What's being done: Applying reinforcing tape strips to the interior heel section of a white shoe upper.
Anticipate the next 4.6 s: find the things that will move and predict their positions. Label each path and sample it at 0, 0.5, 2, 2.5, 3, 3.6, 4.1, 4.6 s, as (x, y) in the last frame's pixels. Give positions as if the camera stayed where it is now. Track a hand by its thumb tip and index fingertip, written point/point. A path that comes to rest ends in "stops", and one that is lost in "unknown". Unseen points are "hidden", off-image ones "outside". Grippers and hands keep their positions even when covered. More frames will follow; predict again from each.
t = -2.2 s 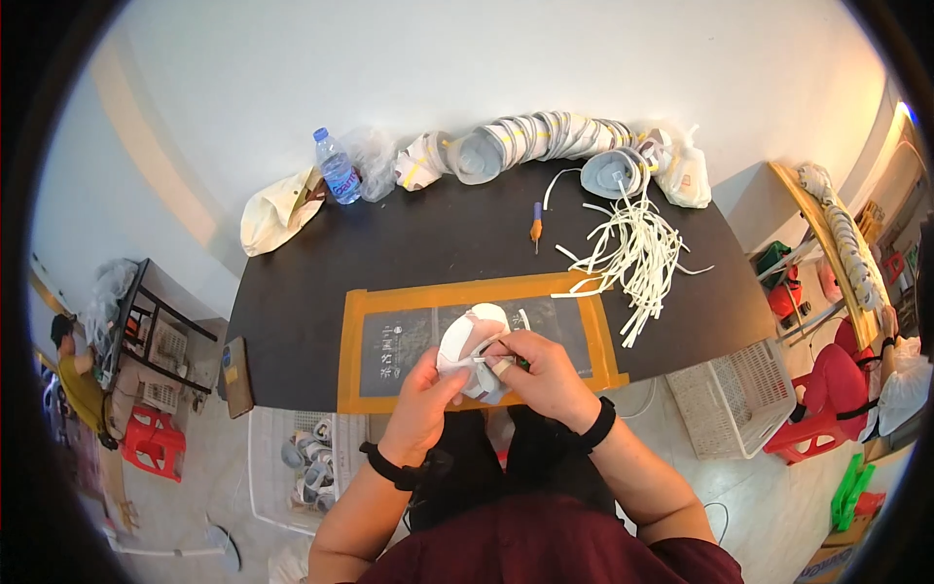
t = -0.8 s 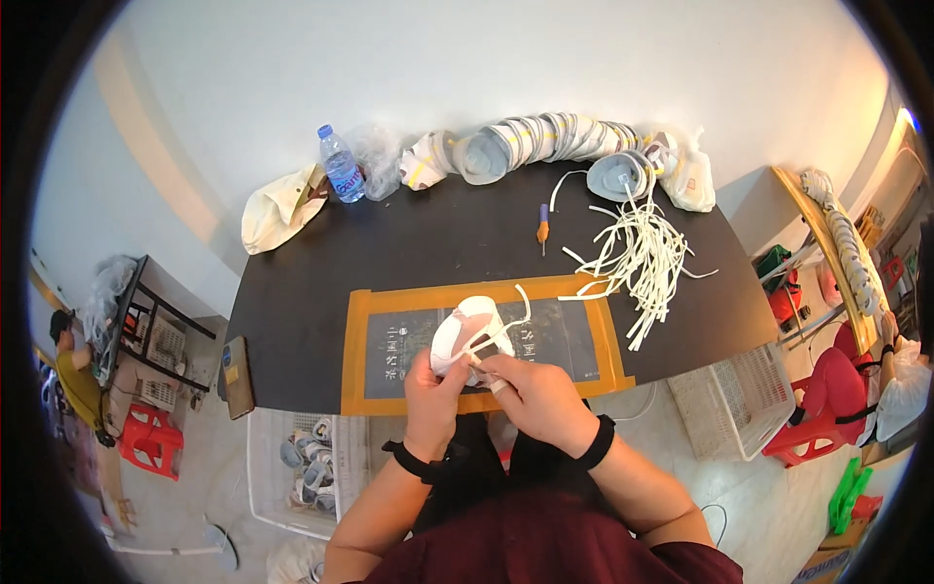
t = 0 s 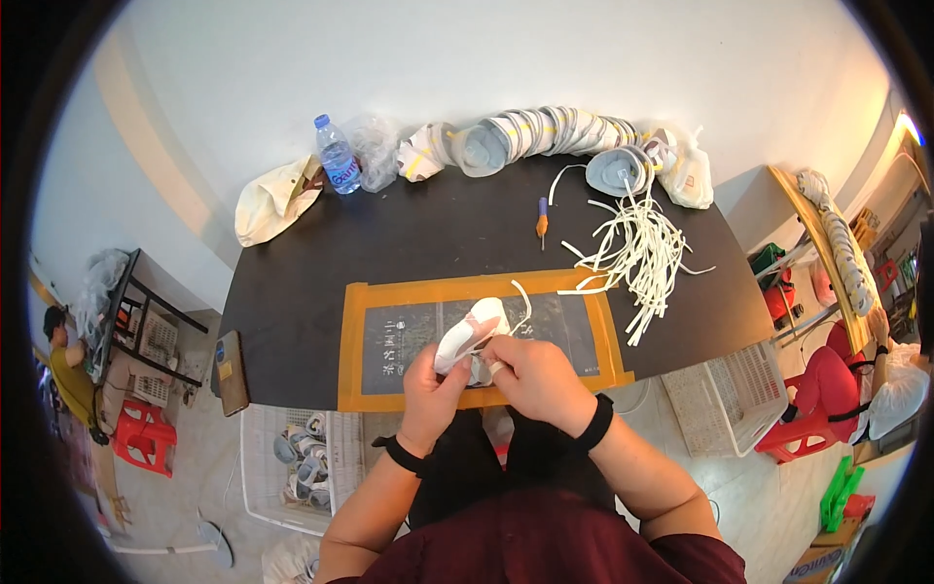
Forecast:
white and pink shoe upper: (473, 334) (469, 333) (471, 333) (470, 338) (458, 334) (461, 334) (471, 338) (471, 354)
white shoelace: (504, 330) (515, 320) hidden hidden (460, 354) (465, 354) (469, 354) (467, 377)
left hand: (467, 359)/(463, 352) (459, 364)/(462, 360) (459, 354)/(461, 359) (454, 352)/(461, 349) (443, 342)/(453, 341) (448, 351)/(455, 348) (455, 349)/(460, 348) (448, 365)/(455, 349)
right hand: (498, 362)/(493, 358) (477, 371)/(470, 360) (475, 364)/(474, 361) (463, 352)/(465, 347) (473, 350)/(473, 346) (462, 358)/(462, 351) (486, 351)/(483, 334) (519, 371)/(500, 357)

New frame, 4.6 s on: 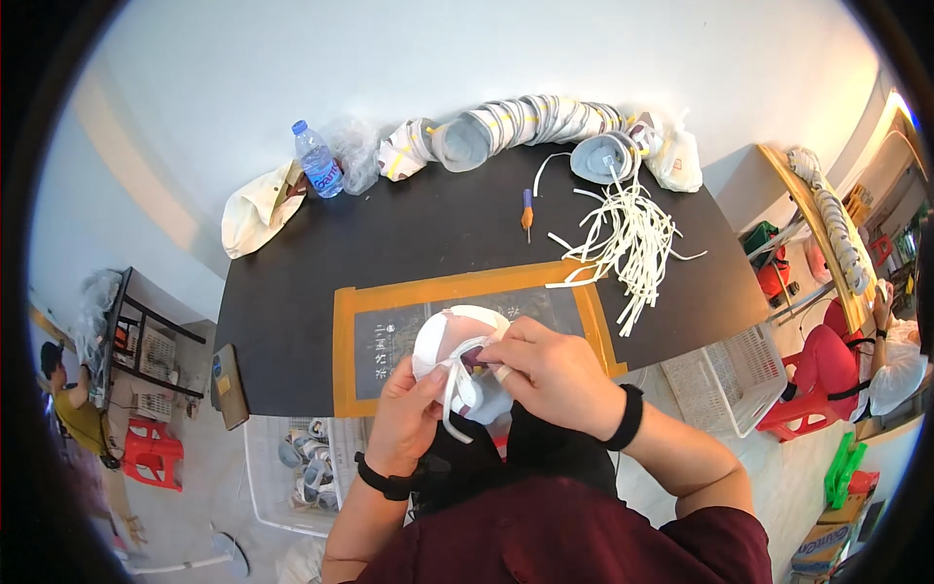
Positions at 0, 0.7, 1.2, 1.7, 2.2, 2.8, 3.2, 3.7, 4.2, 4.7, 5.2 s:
white and pink shoe upper: (460, 355) (470, 376) (449, 378) (441, 384) (433, 383) (437, 389) (446, 372) (436, 371) (424, 372) stops
green-handled lacing hook tool: hidden hidden (524, 357) (519, 377) (555, 358) (494, 334) (498, 346) (516, 353) (482, 371) (492, 406) (489, 372)
white shoelace: (457, 378) (471, 394) (448, 383) (439, 386) (431, 388) (432, 395) (432, 378) (429, 374) (431, 373) (445, 381) (444, 371)
left hand: (438, 367)/(444, 351) (462, 392)/(466, 359) (416, 381)/(429, 372) (399, 389)/(413, 363) (393, 386)/(405, 363) (395, 370)/(414, 364) (405, 360)/(426, 366) (398, 357)/(423, 366) (393, 369)/(406, 360) (364, 347)/(379, 341) (371, 346)/(388, 343)
right hand: (507, 370)/(488, 358) (490, 392)/(481, 379) (528, 358)/(529, 350) (517, 373)/(512, 360) (533, 356)/(525, 335) (472, 344)/(462, 340) (478, 351)/(468, 343) (487, 366)/(498, 366) (474, 385)/(471, 379) (507, 412)/(488, 426) (506, 398)/(490, 399)

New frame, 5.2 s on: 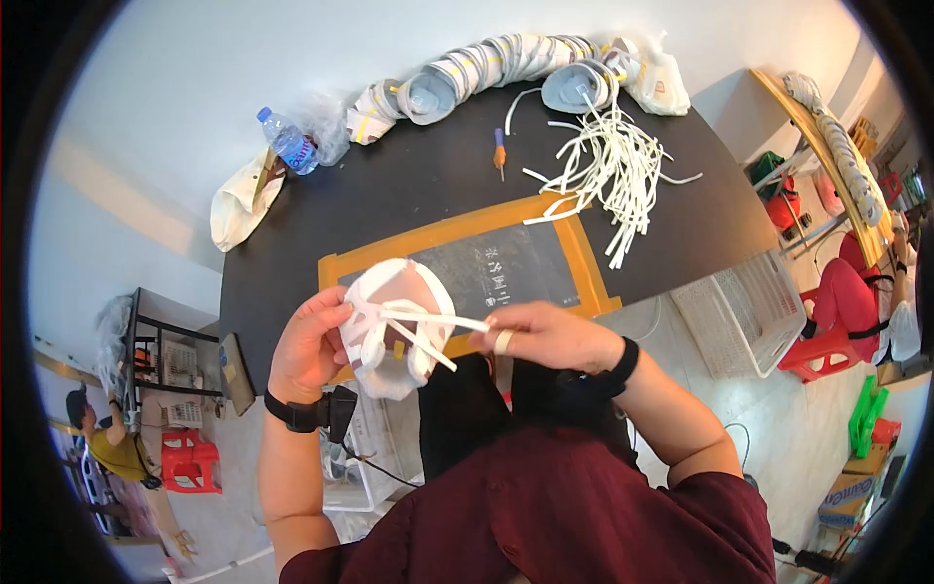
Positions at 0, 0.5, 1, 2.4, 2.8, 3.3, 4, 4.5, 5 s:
white and pink shoe upper: (395, 324) (402, 342) (390, 317) (439, 307) (434, 307) (435, 308) (407, 354) (359, 298) (388, 321)
green-handled lacing hook tool: (461, 315) (449, 272) hidden hidden hidden hidden hidden (443, 239) (451, 274)
white shoelace: (422, 320) (423, 338) (410, 323) hidden hidden hidden (418, 356) (402, 276) (394, 331)
left hand: (343, 304)/(362, 298) (337, 311)/(375, 299) (299, 312)/(376, 281) (439, 333)/(433, 327) (431, 323)/(440, 318) (434, 325)/(442, 312) (387, 320)/(413, 312) (406, 331)/(364, 279) (370, 358)/(385, 300)
right hand: (488, 342)/(474, 345) (430, 294)/(409, 298) (426, 293)/(422, 294) (457, 341)/(454, 328) (451, 345)/(450, 337) (451, 338)/(452, 333) (437, 297)/(431, 306) (415, 247)/(393, 249) (415, 276)/(405, 272)

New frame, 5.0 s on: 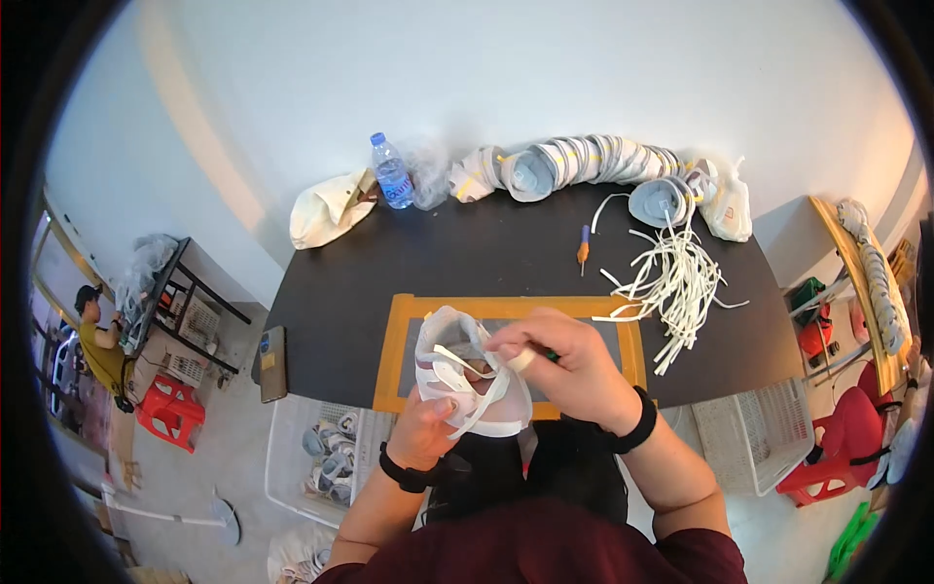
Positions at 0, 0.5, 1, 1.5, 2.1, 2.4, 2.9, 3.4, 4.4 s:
white and pink shoe upper: (467, 374) (467, 381) (463, 384) (470, 396) (471, 377) stops
green-handled lacing hook tool: (543, 352) (522, 380) (532, 378) (532, 398) (537, 385) (519, 400) (518, 399) (515, 396) (520, 405)
white shoelace: (480, 385) (469, 404) (472, 409) (465, 397) (488, 383) (488, 394) (478, 397) stops
left hand: (445, 401)/(465, 354) (441, 406)/(465, 365) (440, 407)/(467, 373) (438, 389)/(471, 361) (468, 388)/(473, 366) (469, 395)/(473, 381) (471, 405)/(474, 384) stops
right hand: (513, 345)/(503, 339) (486, 397)/(480, 386) (491, 392)/(490, 379) (498, 409)/(500, 399) (512, 384)/(511, 378) (500, 404)/(497, 395) (502, 406)/(497, 399) stops

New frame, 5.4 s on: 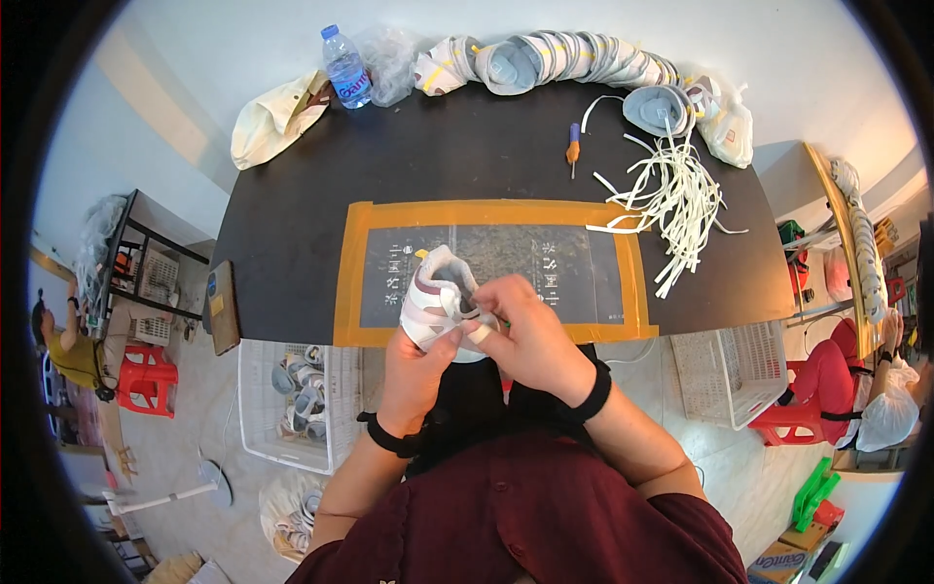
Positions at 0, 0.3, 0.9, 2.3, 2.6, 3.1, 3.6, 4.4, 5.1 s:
white and pink shoe upper: (439, 301) (432, 291) (433, 292) (434, 271) (431, 272) (431, 270) (430, 272) (461, 286) (476, 333)
white shoelace: (457, 311) (471, 295) (472, 297) hidden (463, 276) hidden hidden hidden (480, 323)
left hand: (454, 334)/(449, 303) (451, 321)/(445, 292) (451, 323)/(449, 303) (439, 306)/(444, 302) (434, 303)/(440, 298) (434, 296)/(439, 293) (434, 301)/(438, 289) (466, 319)/(465, 297) (461, 338)/(463, 302)
right hand: (482, 330)/(481, 312) (493, 333)/(486, 321) (495, 337)/(477, 322) (453, 313)/(453, 300) (456, 319)/(448, 304) (447, 299)/(452, 291) (448, 308)/(452, 303) (489, 330)/(489, 315) (500, 326)/(489, 319)

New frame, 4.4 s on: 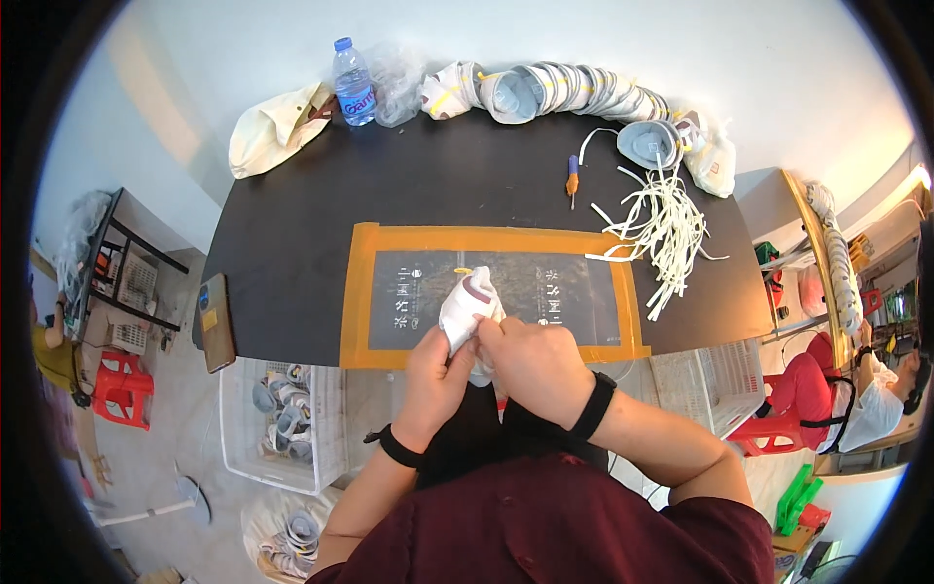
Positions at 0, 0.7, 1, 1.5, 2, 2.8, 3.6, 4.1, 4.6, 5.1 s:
white and pink shoe upper: (471, 310) (486, 355) (484, 358) (488, 357) (484, 364) (481, 363) (481, 362) (483, 361) (469, 361) (503, 349)
green-handled lacing hook tool: hidden (524, 340) (523, 340) (525, 344) (547, 303) (517, 345) (511, 346) (519, 339) (604, 319) (555, 359)
white shoelace: hidden (491, 345) (491, 350) (497, 352) (505, 344) (486, 359) (490, 360) (493, 360) (485, 361) (510, 346)
left hand: (475, 341)/(474, 320) (473, 359)/(473, 325) (472, 354)/(470, 327) (478, 354)/(473, 330) (470, 365)/(471, 334) (465, 363)/(461, 331) (467, 368)/(467, 336) (468, 365)/(470, 333) (441, 337)/(452, 316) (488, 337)/(496, 316)
right hand: (499, 352)/(500, 337) (511, 347)/(500, 341) (509, 357)/(491, 352) (506, 357)/(493, 344) (537, 303)/(540, 295) (499, 367)/(493, 357) (495, 366)/(479, 352) (502, 356)/(487, 345) (569, 331)/(556, 325) (519, 363)/(523, 352)

